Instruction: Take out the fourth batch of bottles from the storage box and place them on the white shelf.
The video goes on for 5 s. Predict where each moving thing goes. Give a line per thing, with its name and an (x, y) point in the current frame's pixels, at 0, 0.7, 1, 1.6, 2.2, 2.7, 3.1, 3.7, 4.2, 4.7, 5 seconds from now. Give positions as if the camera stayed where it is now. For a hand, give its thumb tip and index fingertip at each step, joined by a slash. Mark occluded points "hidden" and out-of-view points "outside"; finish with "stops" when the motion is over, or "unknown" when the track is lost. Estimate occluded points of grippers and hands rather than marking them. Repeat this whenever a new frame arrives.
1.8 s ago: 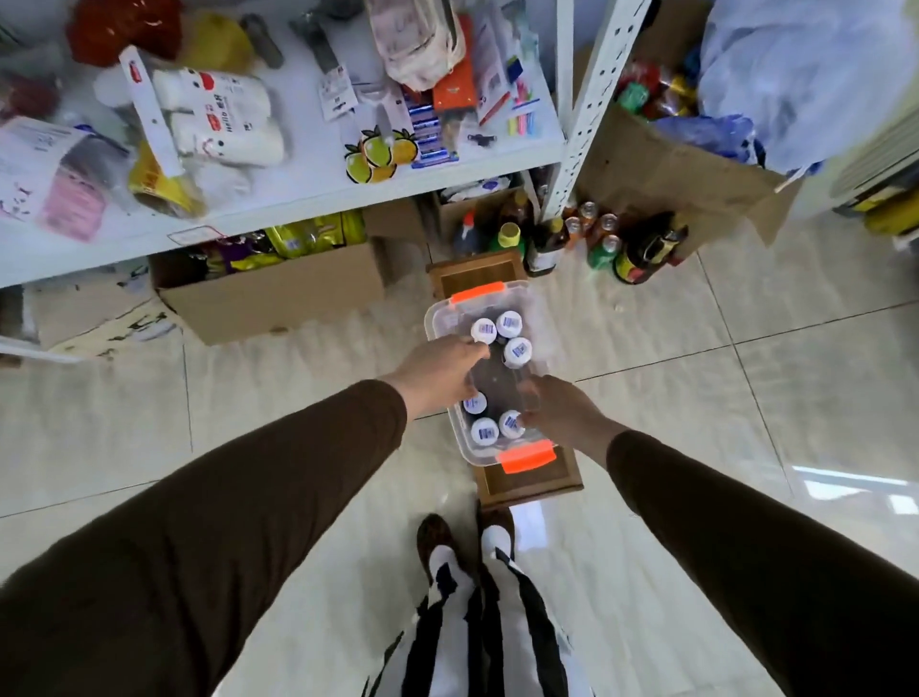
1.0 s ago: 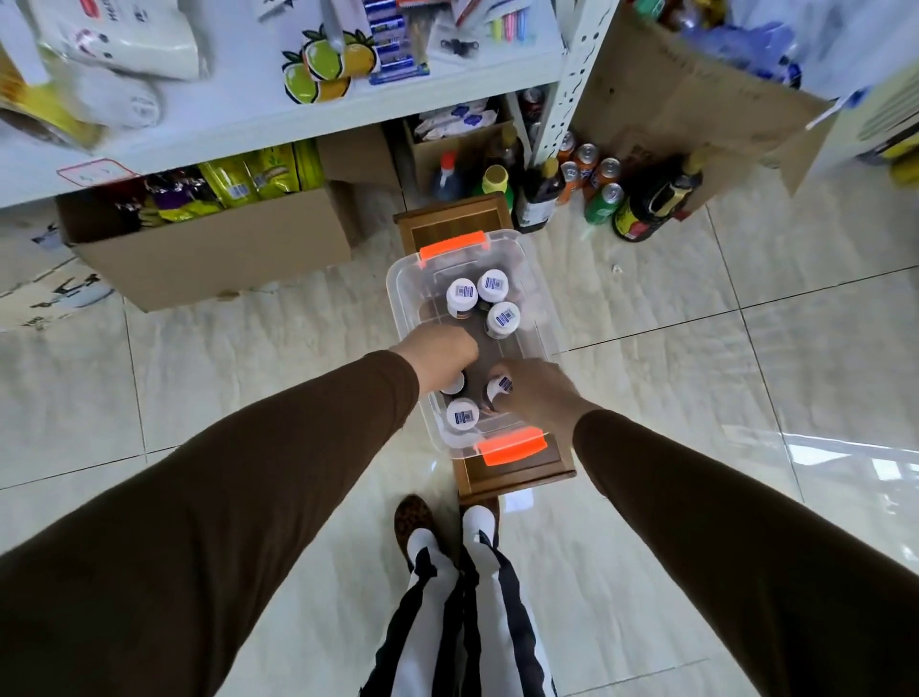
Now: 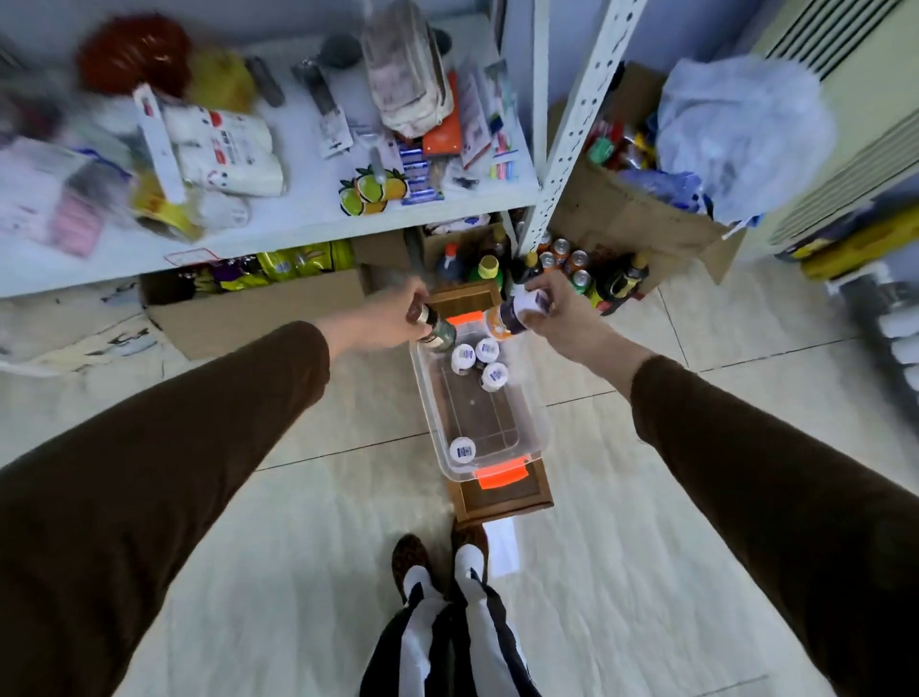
dark green bottle with silver cap: (434, 329) outside outside outside outside outside outside outside outside outside outside
white bottle with blue and orange label: (515, 313) outside outside outside outside outside outside stops
left hand: (430, 327)/(428, 301) outside outside outside outside outside outside outside outside outside outside
right hand: (524, 314)/(529, 292) outside outside outside outside outside outside outside outside outside outside

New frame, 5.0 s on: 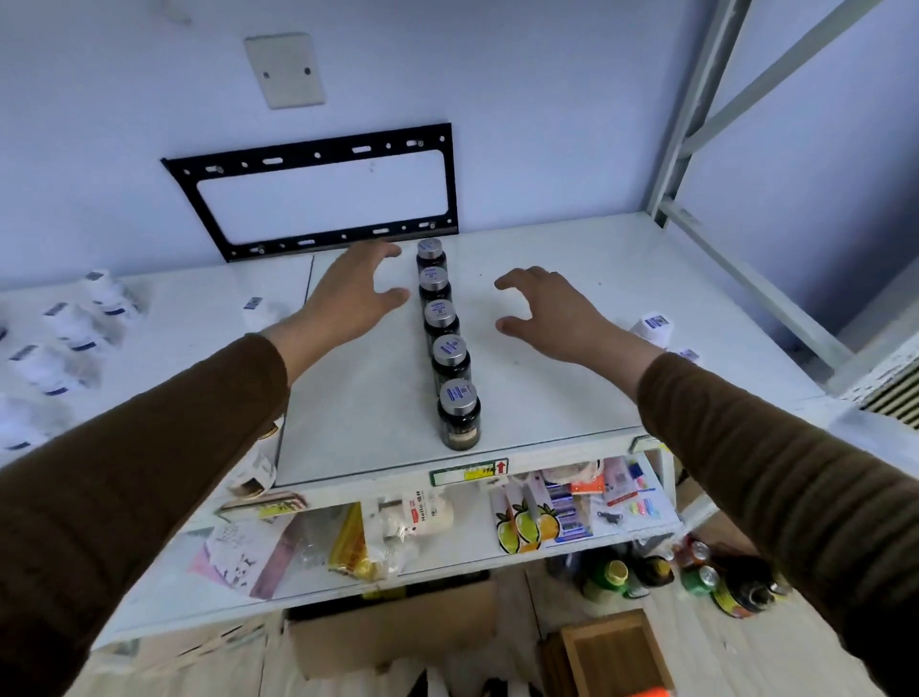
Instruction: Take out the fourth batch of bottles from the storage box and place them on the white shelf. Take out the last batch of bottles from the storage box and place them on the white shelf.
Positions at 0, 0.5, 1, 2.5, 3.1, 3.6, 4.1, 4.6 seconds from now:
white bottle with blue and orange label: outside outside outside hidden outside outside outside (587, 486)
white bottle with brown label: outside outside outside outside outside outside outside (735, 509)
left hand: (408, 288)/(396, 247) (405, 484)/(401, 428) outside/(531, 669) outside outside outside outside (612, 469)/(580, 430)
right hand: (498, 320)/(500, 280) (522, 498)/(523, 442) outside outside outside outside outside (759, 495)/(732, 446)

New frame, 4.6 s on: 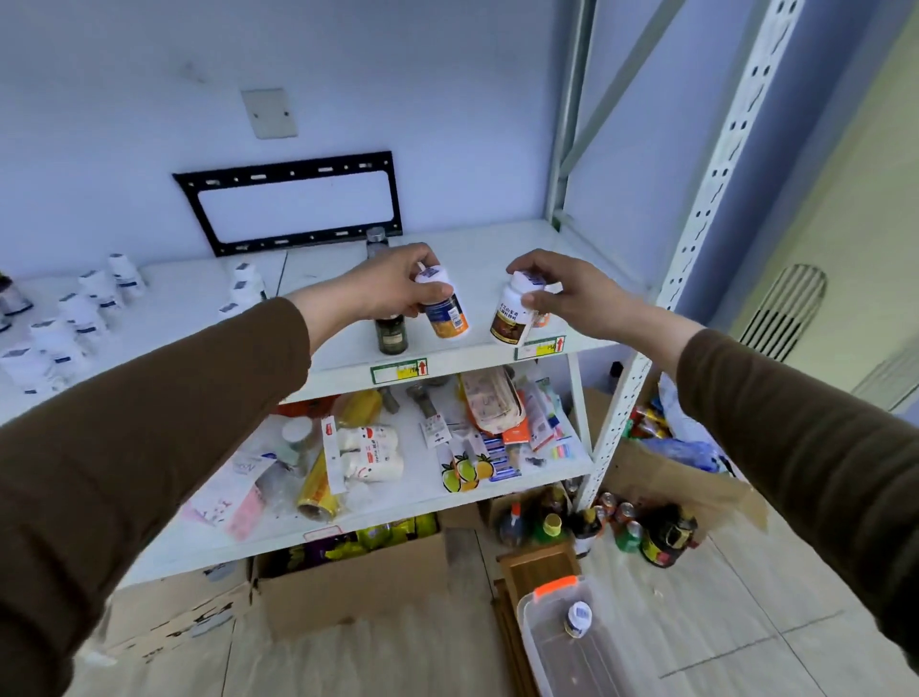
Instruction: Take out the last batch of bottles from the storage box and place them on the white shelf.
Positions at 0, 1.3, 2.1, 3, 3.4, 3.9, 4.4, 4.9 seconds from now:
white bottle with blue and orange label: (441, 303) (498, 259) (511, 264) stops
white bottle with brown label: (515, 308) (530, 218) (536, 219) (332, 220) (261, 245) (255, 250) (250, 262) (245, 258)
left hand: (452, 290)/(439, 279) (509, 258)/(497, 256) (512, 260)/(503, 249) (295, 240)/(300, 224) (209, 251)/(216, 237) (208, 262)/(214, 250) (206, 267)/(214, 257) (206, 260)/(213, 248)
right hand: (527, 300)/(513, 277) (540, 218)/(536, 204) (544, 218)/(538, 204) (341, 219)/(327, 196) (270, 242)/(263, 225) (264, 247)/(253, 235) (265, 260)/(245, 253) (253, 246)/(242, 230)

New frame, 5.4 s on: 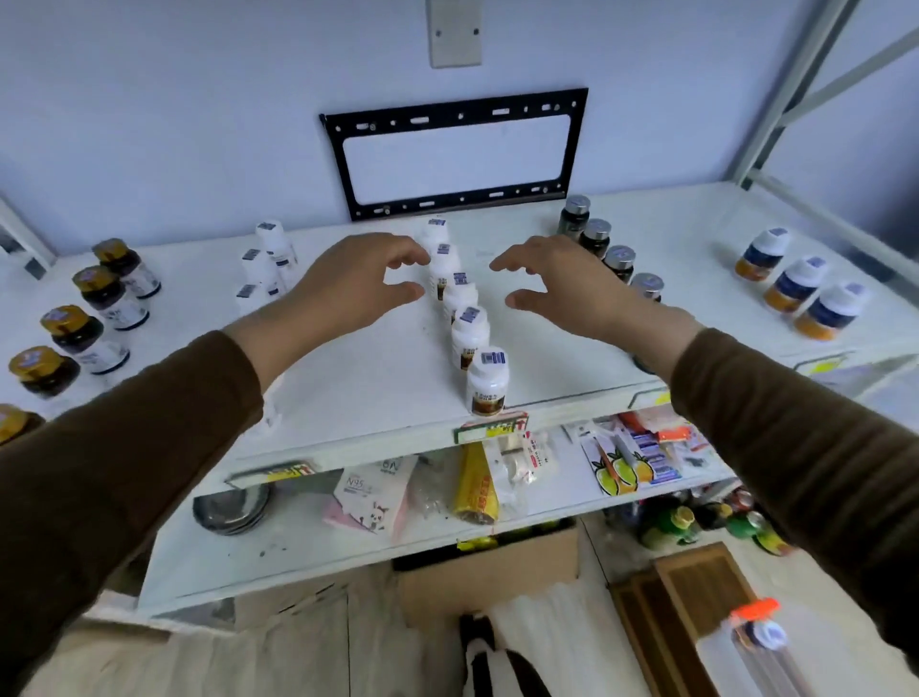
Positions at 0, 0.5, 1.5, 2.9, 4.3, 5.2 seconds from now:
white bottle with blue and orange label: (761, 637) (761, 637) (761, 637) (779, 662) outside (899, 289)
left hand: (421, 288)/(427, 263) (602, 490)/(601, 447) outside/(841, 688) (792, 666)/(780, 638) outside outside
right hand: (508, 297)/(495, 266) (672, 504)/(648, 460) outside outside outside outside

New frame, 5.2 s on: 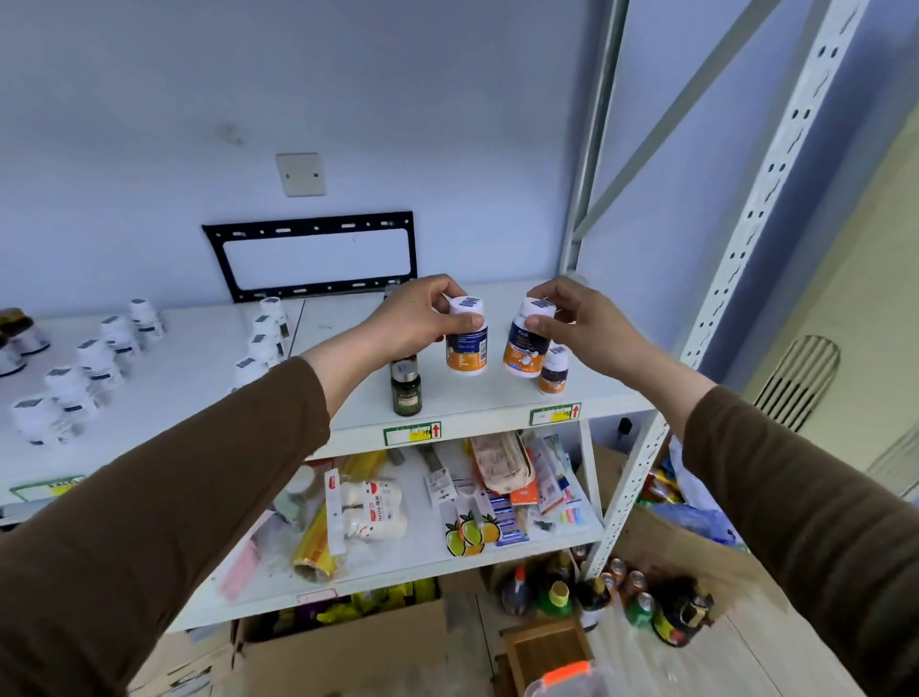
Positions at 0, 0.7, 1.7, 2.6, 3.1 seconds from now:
white bottle with blue and orange label: (465, 336) (463, 289) (519, 314) stops
white bottle with blue and orange label: (528, 338) (503, 273) (542, 265) (505, 287) (505, 292)
left hand: (482, 319)/(468, 309) (471, 277)/(464, 270) (530, 306)/(515, 298) (479, 291)/(475, 285) (481, 292)/(476, 287)
right hand: (527, 320)/(533, 308) (504, 269)/(512, 257) (542, 262)/(549, 255) (508, 286)/(506, 276) (506, 292)/(505, 280)

